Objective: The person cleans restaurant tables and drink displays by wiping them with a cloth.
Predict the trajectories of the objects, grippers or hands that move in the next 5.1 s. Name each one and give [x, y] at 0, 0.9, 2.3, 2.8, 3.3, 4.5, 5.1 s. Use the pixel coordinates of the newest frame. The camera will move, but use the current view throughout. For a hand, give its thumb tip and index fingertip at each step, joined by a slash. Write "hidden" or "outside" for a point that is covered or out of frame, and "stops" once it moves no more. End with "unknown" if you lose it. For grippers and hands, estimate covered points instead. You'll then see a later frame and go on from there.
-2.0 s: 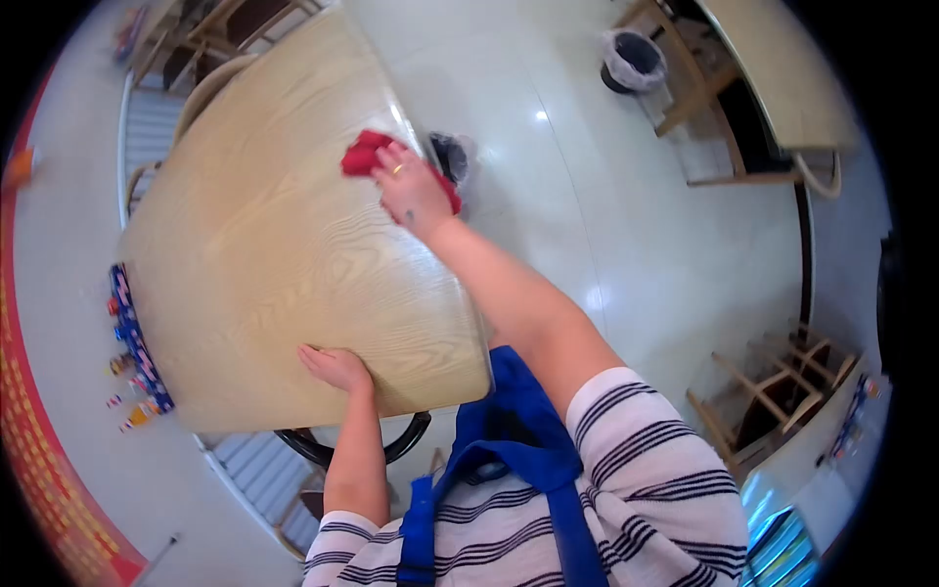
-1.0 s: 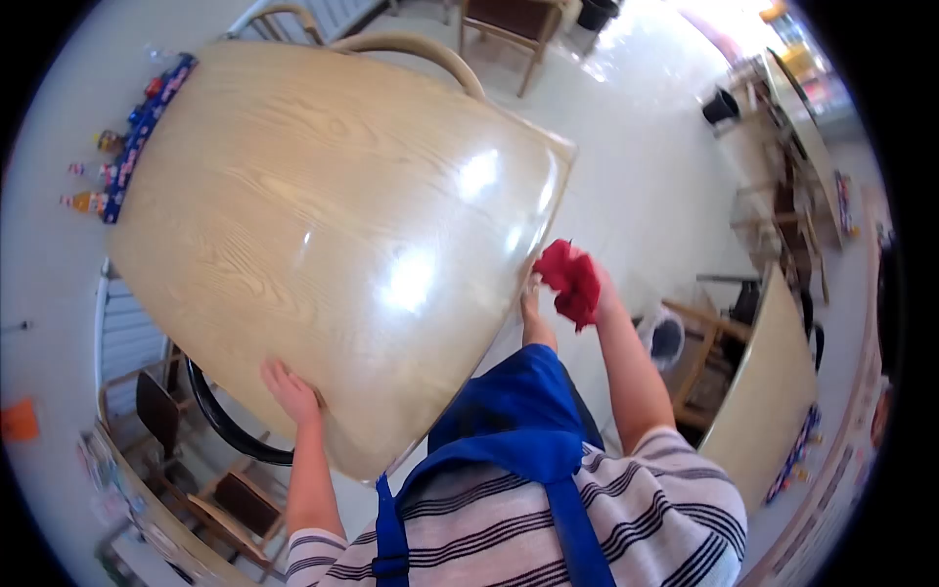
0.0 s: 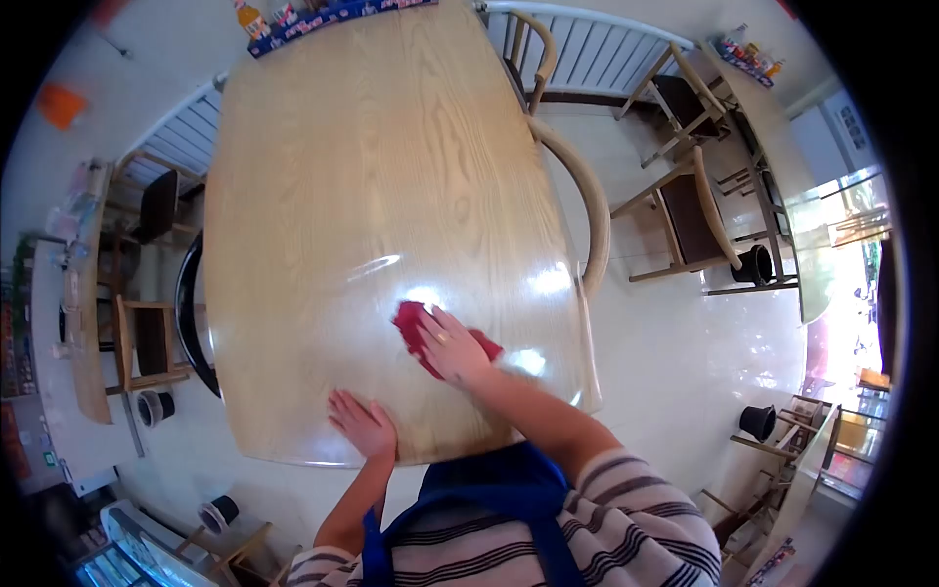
red cleaning cloth: [433, 338] [460, 65] [278, 330] [523, 184] [475, 394] outside [673, 554]
right hand: [423, 353]/[422, 327] [457, 53]/[460, 45] [285, 343]/[275, 337] [516, 211]/[512, 191] [481, 421]/[474, 402] outside [674, 560]/[674, 558]

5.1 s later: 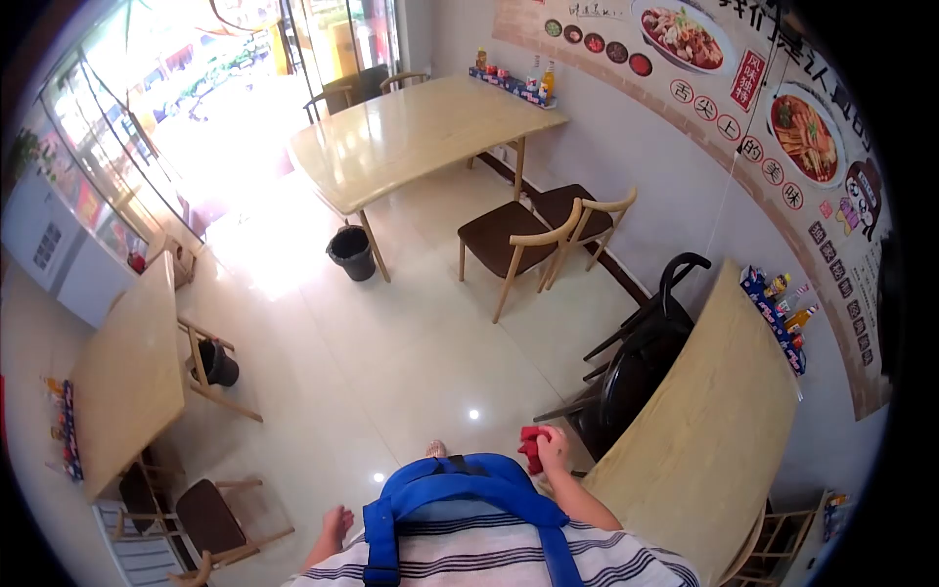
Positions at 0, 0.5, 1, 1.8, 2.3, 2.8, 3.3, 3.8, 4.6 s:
red cleaning cloth: [533, 446] [552, 357] [596, 233] [561, 221] [504, 196] [502, 196] [473, 122] [535, 112] [501, 101]
wooden chair with brown seat: [508, 241] [508, 241] [511, 234] [465, 224] [433, 232] [445, 223] [449, 215] [451, 210] [450, 207]
wooden chair with brown seat: [577, 214] [577, 214] [577, 214] [550, 198] [503, 183] [511, 174] [523, 151] stops
left hand: [345, 506]/[347, 507] [429, 334]/[431, 341] [509, 244]/[518, 271] [443, 243]/[442, 253] [408, 247]/[412, 256] [418, 233]/[419, 242] [413, 221]/[415, 233] [414, 216]/[409, 228] [424, 121]/[414, 115]
right hand: [541, 439]/[540, 431] [556, 338]/[558, 341] [604, 214]/[597, 222] [566, 204]/[562, 211] [512, 182]/[512, 189] [512, 175]/[508, 188] [473, 126]/[473, 126] [536, 115]/[538, 113] [491, 104]/[497, 99]

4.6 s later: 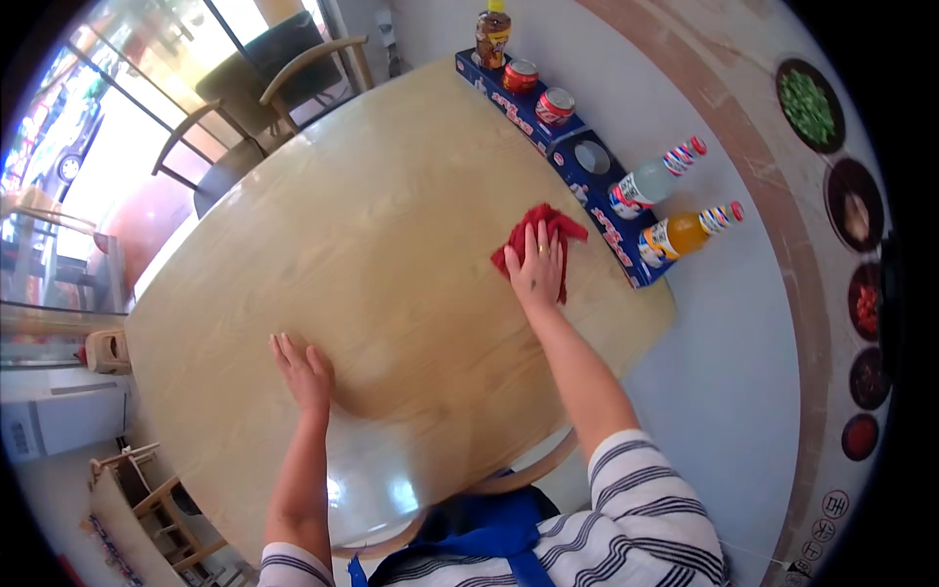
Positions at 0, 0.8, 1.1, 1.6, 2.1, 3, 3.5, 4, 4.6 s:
red cleaning cloth: [538, 242] [331, 115] [218, 317] [460, 100] [581, 241] [347, 409] [182, 472] [307, 518] [457, 272]
left hand: [313, 356]/[285, 339] [319, 341]/[288, 330] [319, 337]/[289, 326] [316, 341]/[289, 329] [314, 339]/[288, 331] [273, 509]/[261, 499] [275, 576]/[267, 571] [239, 529]/[229, 523] [222, 446]/[204, 449]
right hand: [508, 252]/[529, 226] [313, 137]/[318, 131] [227, 329]/[215, 311] [456, 115]/[460, 99] [579, 270]/[583, 243] [348, 432]/[338, 408] [197, 492]/[185, 480] [333, 533]/[311, 524] [422, 268]/[440, 268]

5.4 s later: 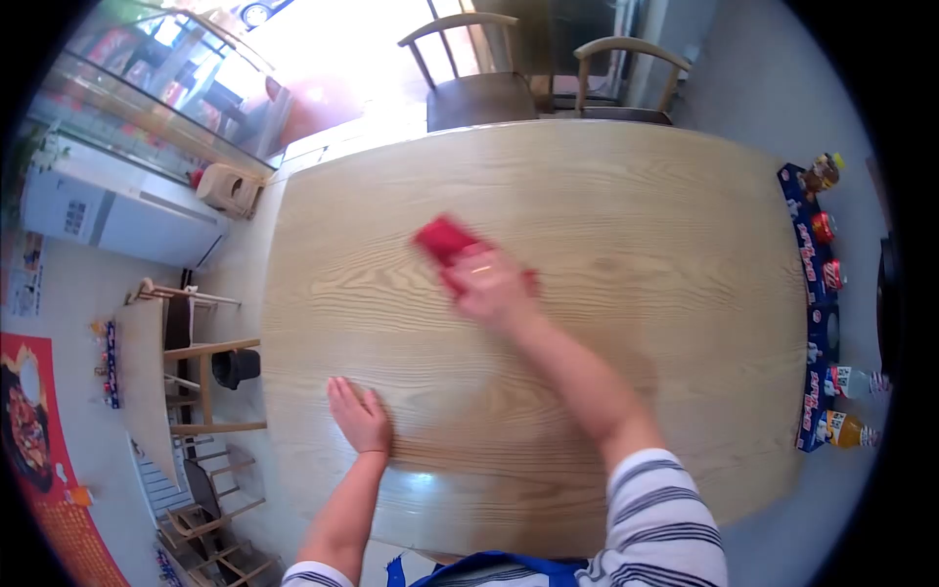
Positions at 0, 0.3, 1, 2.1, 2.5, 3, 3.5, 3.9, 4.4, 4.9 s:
red cleaning cloth: [462, 257] [783, 283] [334, 176] [364, 507] [322, 475] [262, 479] [149, 460] [163, 450] [153, 435] [153, 433]
wooden chair with brown seat: [202, 492] [202, 492] [202, 492] [202, 492] [202, 492] [202, 492] [202, 492] [202, 492] [200, 475] [193, 452]
left hand: [369, 394]/[339, 380] [371, 395]/[340, 380] [373, 400]/[343, 384] outside outside outside [291, 583]/[293, 583] [225, 552]/[232, 554] [182, 511]/[186, 513] [169, 468]/[173, 469]
right hand: [467, 298]/[458, 277] [768, 284]/[778, 277] [312, 196]/[327, 172] [389, 534]/[368, 519] [350, 496]/[318, 481] [255, 475]/[253, 463] [155, 467]/[149, 458] [171, 461]/[164, 450] [161, 447]/[153, 437] [161, 447]/[153, 437]

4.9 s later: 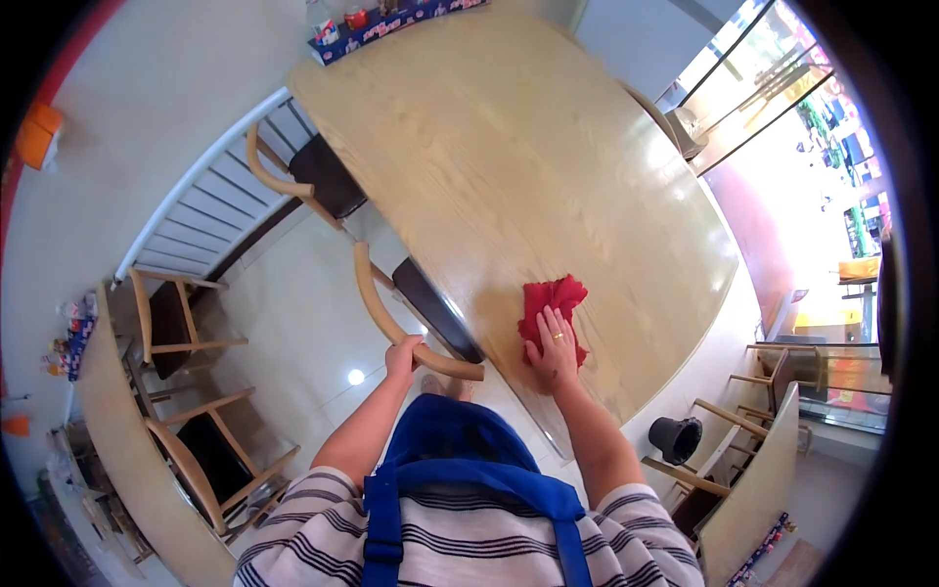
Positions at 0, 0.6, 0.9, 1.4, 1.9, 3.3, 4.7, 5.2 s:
red cleaning cloth: [552, 311] [478, 238] [363, 131] [302, 70] [447, 48] [351, 93] [416, 11] [383, 9]
wooden chair with brown seat: [425, 311] [445, 323] [445, 323] [445, 323] [445, 323] hidden hidden hidden
wooden chair with brown seat: [326, 176] [326, 176] [315, 170] [312, 166] [309, 163] [285, 119] stops
left hand: [416, 337]/[413, 340] [426, 321]/[425, 324] [274, 188]/[267, 205] [282, 186]/[273, 193] [279, 187]/[269, 192] [305, 100]/[296, 86] [327, 78]/[315, 71] [326, 78]/[313, 70]
right hand: [531, 343]/[541, 314] [463, 272]/[465, 238] [352, 158]/[352, 137] [292, 89]/[294, 77] [436, 56]/[449, 48] [342, 103]/[349, 94] [393, 19]/[396, 12] [382, 15]/[381, 9]

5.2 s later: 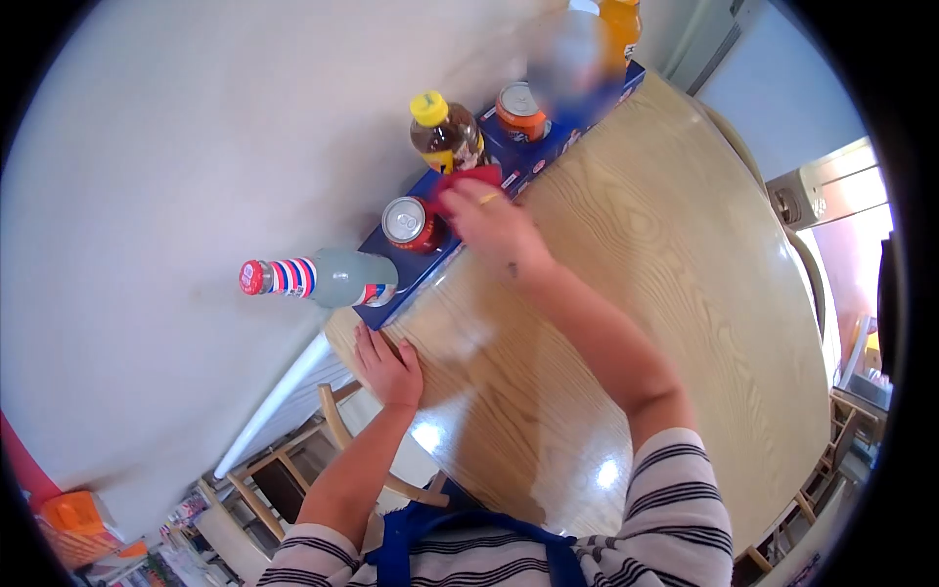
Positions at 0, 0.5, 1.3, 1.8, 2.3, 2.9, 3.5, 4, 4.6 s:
red cleaning cloth: [467, 188] [460, 196] [397, 242] [484, 292] [488, 200] [503, 132] [517, 177] [548, 164] [512, 99]
right hand: [472, 211]/[462, 187] [454, 231]/[454, 224] [392, 282]/[392, 270] [438, 247]/[448, 220] [454, 169]/[498, 139] [475, 118]/[480, 92] [516, 172]/[504, 161] [553, 142]/[552, 125] [524, 120]/[508, 97]

